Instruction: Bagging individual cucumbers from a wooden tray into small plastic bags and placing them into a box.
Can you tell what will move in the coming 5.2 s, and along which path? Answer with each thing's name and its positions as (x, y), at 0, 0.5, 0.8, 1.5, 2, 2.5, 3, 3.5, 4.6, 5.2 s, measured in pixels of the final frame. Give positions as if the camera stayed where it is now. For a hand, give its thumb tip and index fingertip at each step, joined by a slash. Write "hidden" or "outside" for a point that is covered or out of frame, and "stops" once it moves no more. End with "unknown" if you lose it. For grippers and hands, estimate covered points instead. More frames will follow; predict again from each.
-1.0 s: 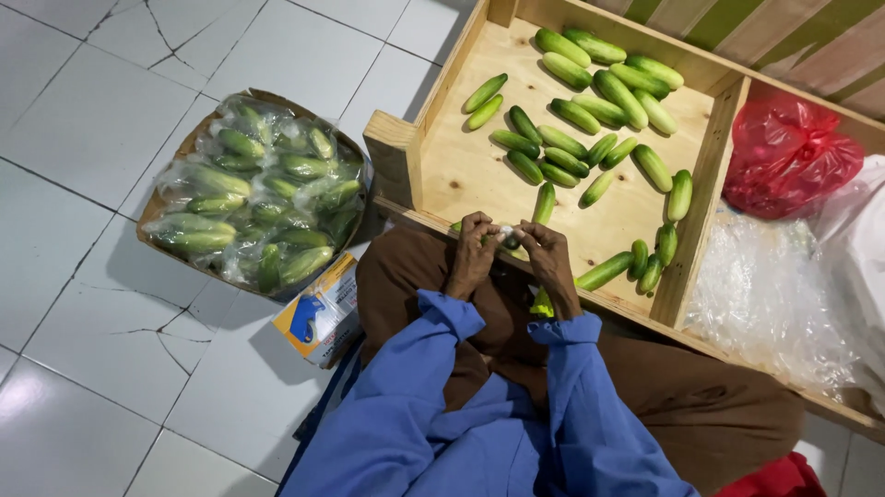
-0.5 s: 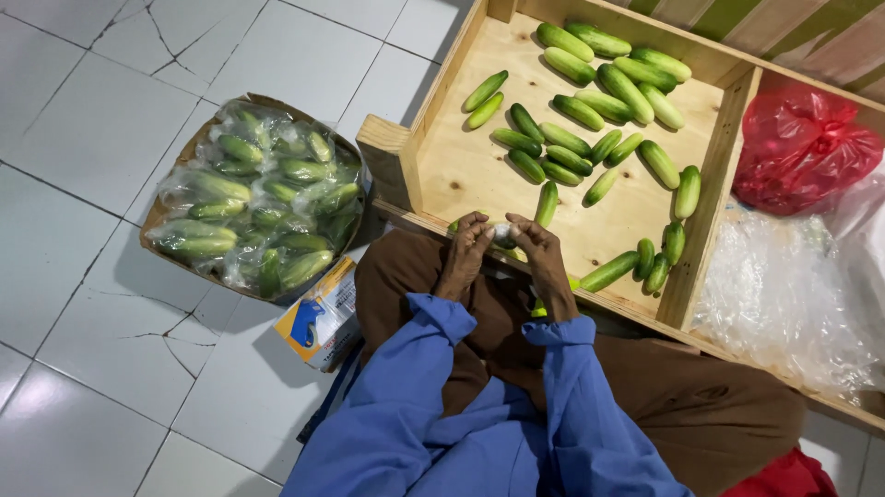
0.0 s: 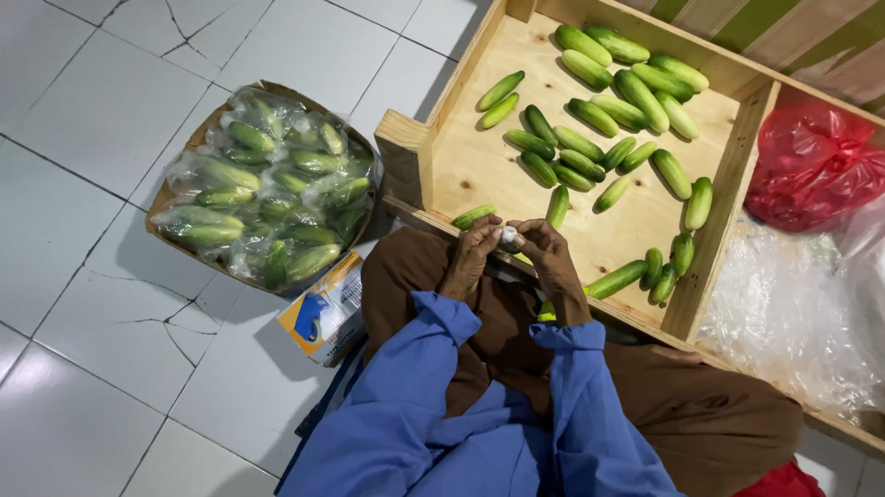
cucumber in a small clear plastic bag: (510, 242) (506, 238) (507, 241) (490, 236) (390, 238) (251, 166) (249, 165) (237, 160) stops
left hand: (503, 228)/(507, 240) (497, 225)/(495, 221) (508, 236)/(505, 231) (472, 232)/(477, 234) (338, 229)/(345, 228) (196, 155)/(208, 167) (192, 155)/(202, 166) (179, 169)/(197, 173) (393, 217)/(399, 210) (495, 229)/(500, 219)
right hand: (511, 238)/(513, 229) (510, 229)/(512, 231) (511, 232)/(513, 235) (526, 224)/(524, 218) (412, 263)/(425, 223) (294, 206)/(305, 175) (299, 187)/(300, 189) (315, 181)/(299, 191) (397, 205)/(392, 200) (543, 238)/(543, 231)

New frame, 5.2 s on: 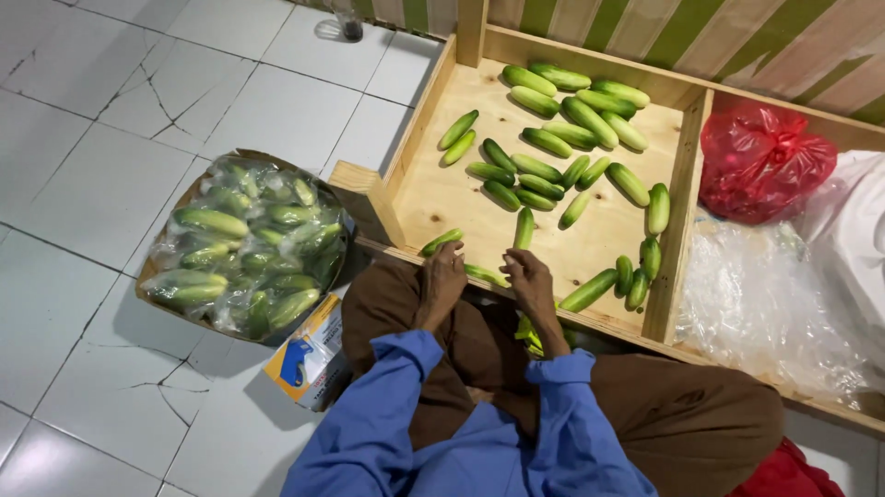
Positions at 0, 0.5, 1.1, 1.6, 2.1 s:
small green cucumber: (524, 229) (524, 229) (520, 236) (510, 260) (512, 258)
bright yellow-green plastic bundle: (530, 333) (530, 333) (530, 333) (530, 333) (540, 318)
left hand: (461, 256)/(464, 246) (493, 261)/(491, 247) (493, 266)/(499, 237) (506, 268)/(517, 239) (508, 269)/(510, 248)
right hand: (506, 259)/(506, 252) (507, 259)/(512, 242) (518, 264)/(511, 251) (523, 273)/(523, 250) (525, 320)/(548, 320)

